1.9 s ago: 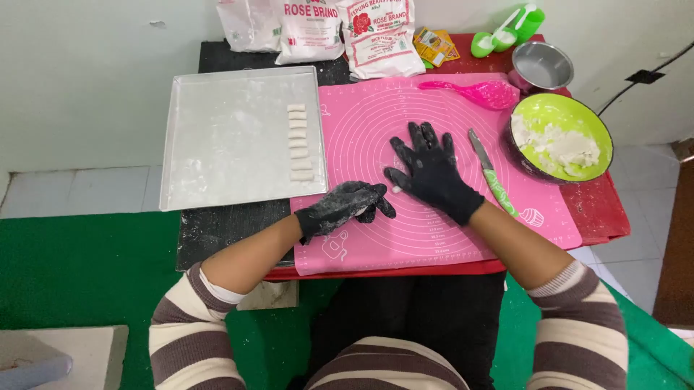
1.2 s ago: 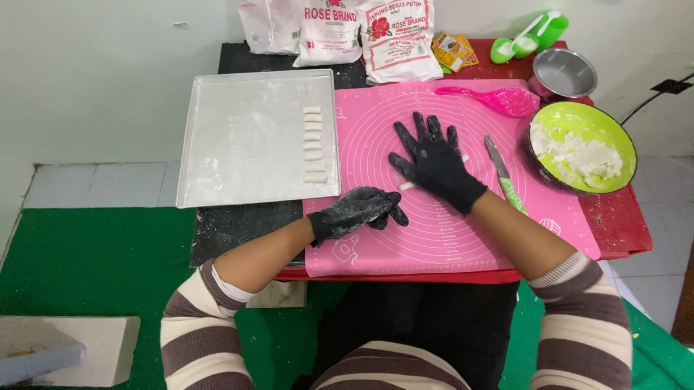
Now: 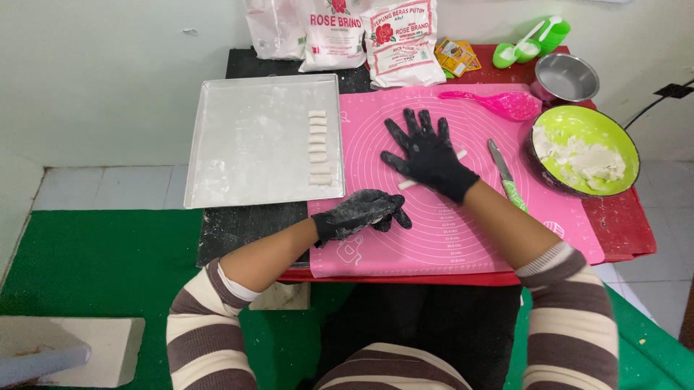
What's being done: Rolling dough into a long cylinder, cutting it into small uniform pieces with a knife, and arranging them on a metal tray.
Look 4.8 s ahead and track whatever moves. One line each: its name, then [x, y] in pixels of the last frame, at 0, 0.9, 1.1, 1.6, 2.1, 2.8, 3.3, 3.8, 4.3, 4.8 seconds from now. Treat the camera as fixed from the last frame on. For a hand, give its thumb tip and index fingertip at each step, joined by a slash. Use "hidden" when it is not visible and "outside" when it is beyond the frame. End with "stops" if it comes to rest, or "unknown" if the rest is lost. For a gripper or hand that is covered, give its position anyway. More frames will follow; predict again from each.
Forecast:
long white dough rope: [433, 170] [434, 173] [429, 165] [446, 183] [450, 186] [430, 167] stops
small white dough lump: hidden hidden hidden hidden hidden hidden [411, 188] [439, 191] [456, 196] [475, 195]
left hand: [400, 200]/[406, 205] [398, 199]/[405, 203] [398, 202]/[405, 204] [399, 204]/[404, 205] [400, 209]/[406, 208] [392, 205]/[406, 210] [388, 149]/[415, 157] [405, 151]/[435, 165] [355, 118]/[390, 119] [349, 116]/[385, 123]
right hand: [382, 158]/[388, 124] [387, 162]/[392, 124] [370, 148]/[380, 108] [401, 196]/[399, 152] [404, 205]/[407, 159] [455, 134]/[474, 88] [416, 216]/[436, 184] [428, 195]/[438, 174] [454, 190]/[456, 178] [488, 187]/[485, 181]

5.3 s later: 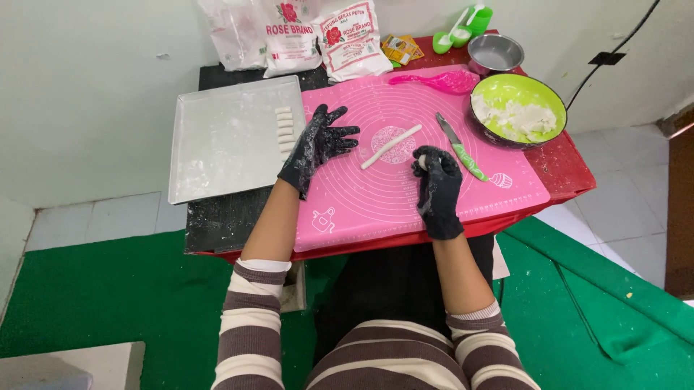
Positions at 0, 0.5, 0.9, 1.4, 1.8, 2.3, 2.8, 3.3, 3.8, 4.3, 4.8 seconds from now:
small white dough lump: [423, 161] [507, 107] hidden hidden hidden hidden hidden hidden hidden hidden hidden
green-handled knife: [458, 147] [458, 147] [458, 147] [456, 148] [457, 149] [460, 148] [457, 149] [456, 146] [395, 167] stops
left hand: [322, 109]/[345, 108] [318, 104]/[347, 106] [329, 112]/[359, 117] [371, 133]/[381, 132] [375, 155]/[385, 143] [338, 119]/[352, 106] [330, 120]/[349, 105] [333, 119]/[347, 104] [334, 117]/[346, 104] [335, 113]/[354, 112] [333, 114]/[347, 104]
right hand: [426, 153]/[427, 149] [528, 105]/[536, 86] [466, 142]/[484, 121] [451, 158]/[463, 144] [457, 156]/[464, 145] [461, 156]/[465, 145] [459, 157]/[464, 144] [454, 151]/[464, 145] [392, 171]/[405, 171] [395, 178]/[396, 164] [395, 179]/[397, 163]

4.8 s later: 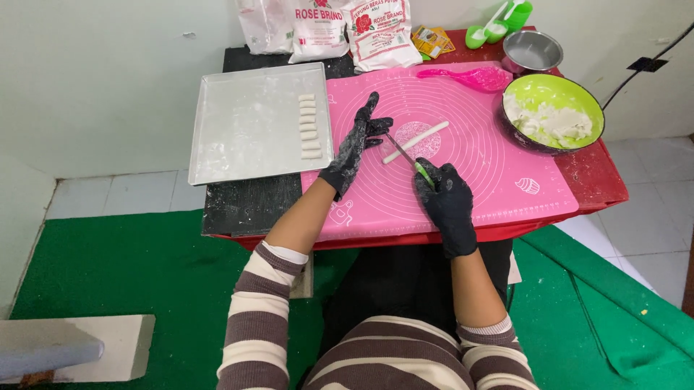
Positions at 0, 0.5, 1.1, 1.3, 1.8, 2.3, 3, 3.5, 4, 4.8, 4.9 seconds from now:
green-handled knife: [418, 165] [417, 164] [417, 165] [416, 166] [416, 167] [414, 169] [400, 173] [403, 168] [407, 166] stops
short white dough piece: hidden hidden hidden hidden hidden hidden [377, 167] [380, 162] [385, 156] stops
left hand: [359, 106]/[373, 97] [360, 106]/[373, 97] [387, 137]/[393, 111] [390, 131]/[392, 102] [401, 141]/[399, 128] [371, 123]/[380, 97] [381, 124]/[381, 97] [363, 115]/[357, 89] [352, 104]/[373, 109] [359, 105]/[386, 113] [360, 105]/[387, 109]
right hand: [418, 177]/[421, 161] [418, 177]/[422, 163] [418, 175]/[422, 163] [415, 176]/[421, 166] [415, 179]/[423, 172] [412, 180]/[423, 175] [396, 184]/[407, 175] [403, 179]/[411, 170] [407, 176]/[412, 164] [406, 174]/[419, 170] [404, 173]/[419, 170]

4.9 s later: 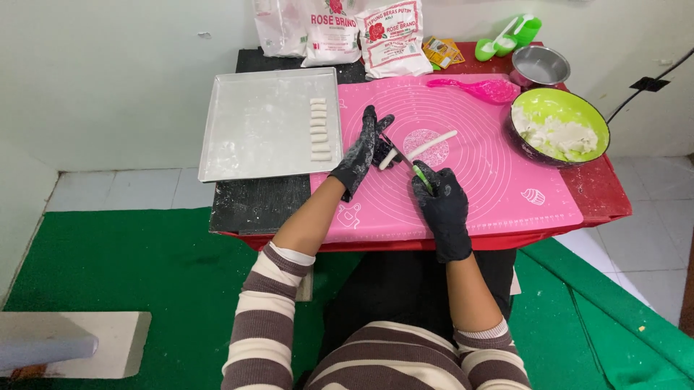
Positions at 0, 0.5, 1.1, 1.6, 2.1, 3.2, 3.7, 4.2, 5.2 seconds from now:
green-handled knife: [414, 167] [417, 165] [422, 167] [423, 166] [427, 166] [431, 166] stops
short white dough piece: [387, 159] [387, 159] [319, 138] [287, 160] [289, 158] hidden [291, 166] stops
left hand: [371, 108]/[396, 114] [370, 105]/[396, 110] [320, 99]/[331, 104] [296, 155]/[291, 122] [303, 132]/[297, 131] [297, 179]/[301, 151] [289, 153]/[295, 140] [268, 119]/[287, 116] [286, 159]/[295, 148]
right hand: [411, 177]/[425, 174] [417, 173]/[427, 168] [422, 177]/[430, 173] [423, 177]/[432, 169] [425, 177]/[435, 166] [427, 177]/[438, 165] [426, 178]/[436, 167] [426, 177]/[436, 169] [430, 175]/[440, 164]

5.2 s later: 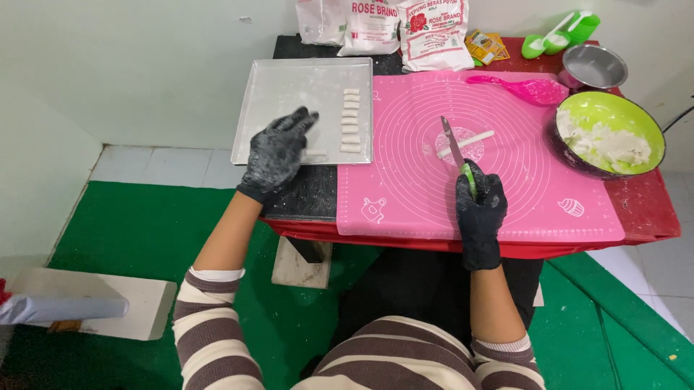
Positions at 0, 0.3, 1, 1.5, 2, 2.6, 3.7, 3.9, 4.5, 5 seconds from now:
green-handled knife: [464, 165] [482, 163] [480, 166] stops
left hand: [315, 147]/[325, 136] [349, 131]/[364, 118] [438, 141]/[443, 108] [434, 124]/[447, 112] [436, 126]/[448, 114] [437, 138]/[447, 117] [436, 140]/[445, 110] [437, 148]/[445, 124] [436, 142]/[446, 117] [440, 142]/[450, 118]
right hand: [460, 175]/[472, 164] [481, 171]/[490, 164] [476, 172]/[488, 170] [475, 178]/[483, 167] [476, 182]/[482, 166] [478, 180]/[483, 164] [476, 179]/[480, 165] [477, 179]/[482, 165] stops

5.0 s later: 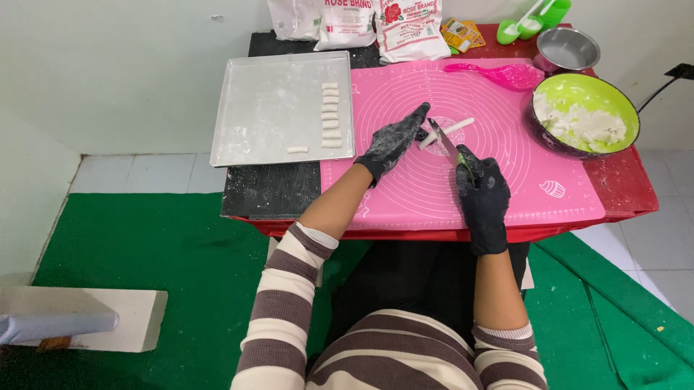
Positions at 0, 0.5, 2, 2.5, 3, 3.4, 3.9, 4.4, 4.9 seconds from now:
short white dough piece: [428, 141] [431, 139] [409, 115] [397, 115] [404, 117] [406, 119] [405, 118] [404, 114] [365, 101]
left hand: [420, 131]/[428, 107] [429, 138]/[430, 114] [426, 117]/[423, 106] [399, 96]/[417, 95] [400, 94]/[427, 103] [408, 98]/[427, 102] [403, 94]/[426, 102] [403, 94]/[421, 89] [372, 92]/[388, 86]

